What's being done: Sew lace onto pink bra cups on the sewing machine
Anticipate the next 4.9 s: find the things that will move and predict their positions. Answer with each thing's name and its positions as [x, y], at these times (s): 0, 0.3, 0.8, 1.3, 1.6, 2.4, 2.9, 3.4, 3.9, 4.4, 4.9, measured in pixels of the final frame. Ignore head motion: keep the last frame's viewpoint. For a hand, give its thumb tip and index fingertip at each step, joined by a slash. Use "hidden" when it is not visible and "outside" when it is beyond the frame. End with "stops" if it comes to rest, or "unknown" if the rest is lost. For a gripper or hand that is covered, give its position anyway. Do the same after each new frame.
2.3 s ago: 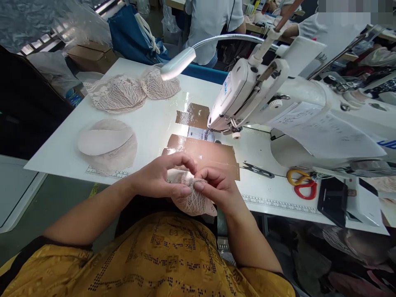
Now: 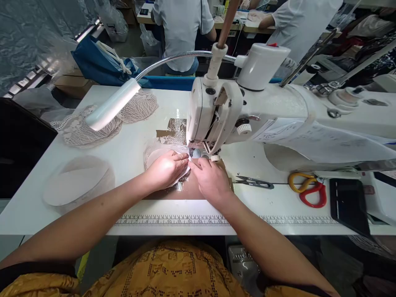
pink bra cup with lace: [166, 160] [167, 160] [168, 155] [162, 159] [161, 187] [168, 193] [165, 193] [163, 193] [169, 191] [170, 190] [171, 185]
left hand: [188, 167]/[192, 166] [190, 162]/[192, 162] [187, 158]/[192, 153] [178, 164]/[178, 155] [171, 161]/[178, 158] [183, 176]/[181, 170] [173, 170]/[169, 176] [172, 174]/[170, 176] [176, 183]/[181, 175] [179, 168]/[189, 162] [183, 164]/[191, 156]
right hand: [200, 170]/[191, 165] [200, 168]/[191, 161] [203, 171]/[191, 162] [195, 171]/[187, 166] [178, 200]/[178, 198] [193, 175]/[189, 177] [188, 181]/[184, 181] [174, 175]/[183, 182] [200, 180]/[204, 184] [198, 174]/[190, 168] [200, 171]/[192, 163]

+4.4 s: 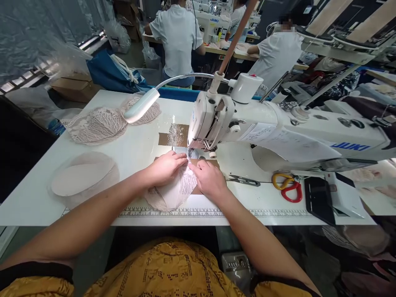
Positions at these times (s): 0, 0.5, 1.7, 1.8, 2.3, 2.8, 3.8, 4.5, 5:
pink bra cup with lace: [171, 186] [172, 182] [165, 170] [165, 170] [165, 170] [165, 169] [165, 167] [165, 151] [165, 150]
left hand: [180, 165]/[189, 161] [184, 162]/[190, 157] [180, 174]/[179, 177] [181, 176]/[180, 179] [185, 183]/[188, 181] [186, 179]/[191, 176] [181, 172]/[190, 167] [179, 158]/[189, 154] [180, 161]/[190, 159]
right hand: [197, 173]/[190, 167] [199, 170]/[191, 163] [196, 185]/[188, 182] [198, 188]/[188, 184] [200, 190]/[189, 185] [200, 183]/[190, 178] [200, 180]/[191, 177] [197, 167]/[189, 162] [196, 167]/[189, 160]

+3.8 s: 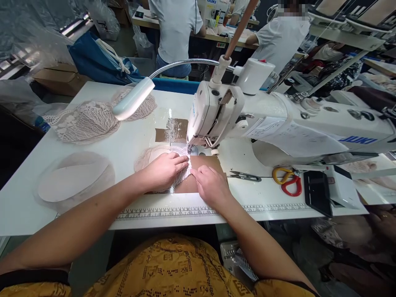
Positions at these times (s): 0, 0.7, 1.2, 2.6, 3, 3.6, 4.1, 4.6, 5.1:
pink bra cup with lace: [163, 166] [163, 148] [162, 148] [168, 177] [169, 175] [168, 175] [167, 173] [168, 165] [167, 157]
left hand: [180, 171]/[190, 165] [178, 156]/[188, 150] [179, 159]/[189, 156] [183, 163]/[186, 160] [184, 167]/[188, 157] [183, 167]/[188, 159] [183, 167]/[187, 164] [182, 165]/[189, 158] [183, 163]/[189, 157]
right hand: [200, 178]/[191, 174] [197, 165]/[188, 159] [196, 165]/[187, 157] [200, 160]/[194, 158] [197, 162]/[190, 162] [195, 165]/[188, 164] [196, 166]/[188, 163] [196, 165]/[188, 160] [194, 163]/[188, 158]

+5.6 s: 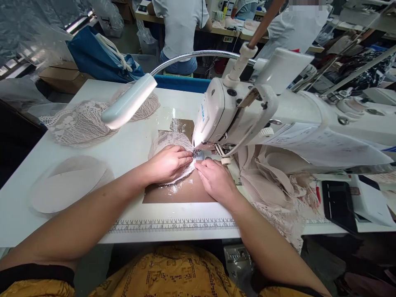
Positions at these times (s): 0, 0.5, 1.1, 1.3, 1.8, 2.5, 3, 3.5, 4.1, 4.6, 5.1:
pink bra cup with lace: [171, 158] [170, 155] [170, 155] [169, 154] [167, 154] [167, 153] [165, 153] [163, 150] [156, 142] [151, 141] [149, 141]
pink bra cup with lace: [71, 183] [71, 183] [71, 183] [71, 183] [71, 183] [71, 183] [71, 183] [71, 183] [71, 183] [71, 183] [71, 210]
left hand: [189, 166]/[195, 161] [187, 171]/[193, 162] [188, 172]/[194, 167] [190, 172]/[194, 167] [190, 171]/[194, 162] [190, 169]/[192, 160] [191, 171]/[194, 167] [187, 163]/[191, 158] [174, 146]/[178, 142] [154, 150]/[154, 133] [67, 185]/[57, 195]

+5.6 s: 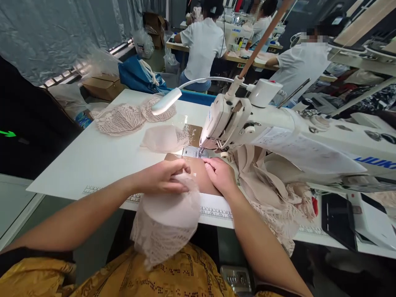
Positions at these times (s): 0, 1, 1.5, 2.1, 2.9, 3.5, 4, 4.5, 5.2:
pink bra cup with lace: [167, 216] [186, 184] [184, 177] [181, 168] [180, 162] [180, 160] [179, 160] [180, 159] [181, 155]
left hand: [186, 187]/[187, 176] [198, 168]/[199, 167] [194, 168]/[199, 156] [185, 162]/[196, 155] [189, 160]/[192, 157] [194, 167]/[201, 164] [194, 164]/[200, 159] [192, 163]/[200, 160] [192, 160]/[198, 154]
right hand: [208, 164]/[201, 160] [201, 168]/[198, 167] [202, 165]/[200, 160] [208, 164]/[202, 161] stops

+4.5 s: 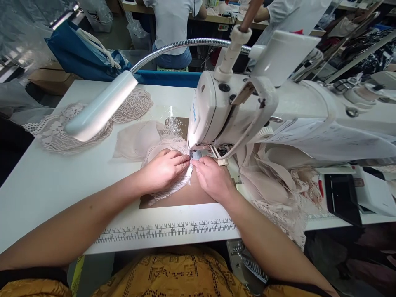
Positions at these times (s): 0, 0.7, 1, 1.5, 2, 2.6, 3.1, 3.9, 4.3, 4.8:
pink bra cup with lace: [166, 168] [167, 162] [167, 161] [168, 161] [168, 161] [168, 160] stops
left hand: [182, 170]/[191, 163] [181, 167]/[187, 156] [181, 173]/[182, 168] [178, 167]/[173, 172] [178, 178]/[190, 170] [179, 175]/[189, 165] [177, 175]/[188, 170] [177, 181]/[189, 180] [176, 183]/[187, 184] [181, 181]/[182, 183]
right hand: [199, 168]/[191, 164] [200, 168]/[190, 162] [200, 168]/[191, 166] [201, 172]/[189, 165] [203, 173]/[190, 167] [201, 170]/[190, 163] [199, 177]/[187, 177] [197, 186]/[189, 190] [195, 186]/[186, 187] [194, 185]/[186, 185]

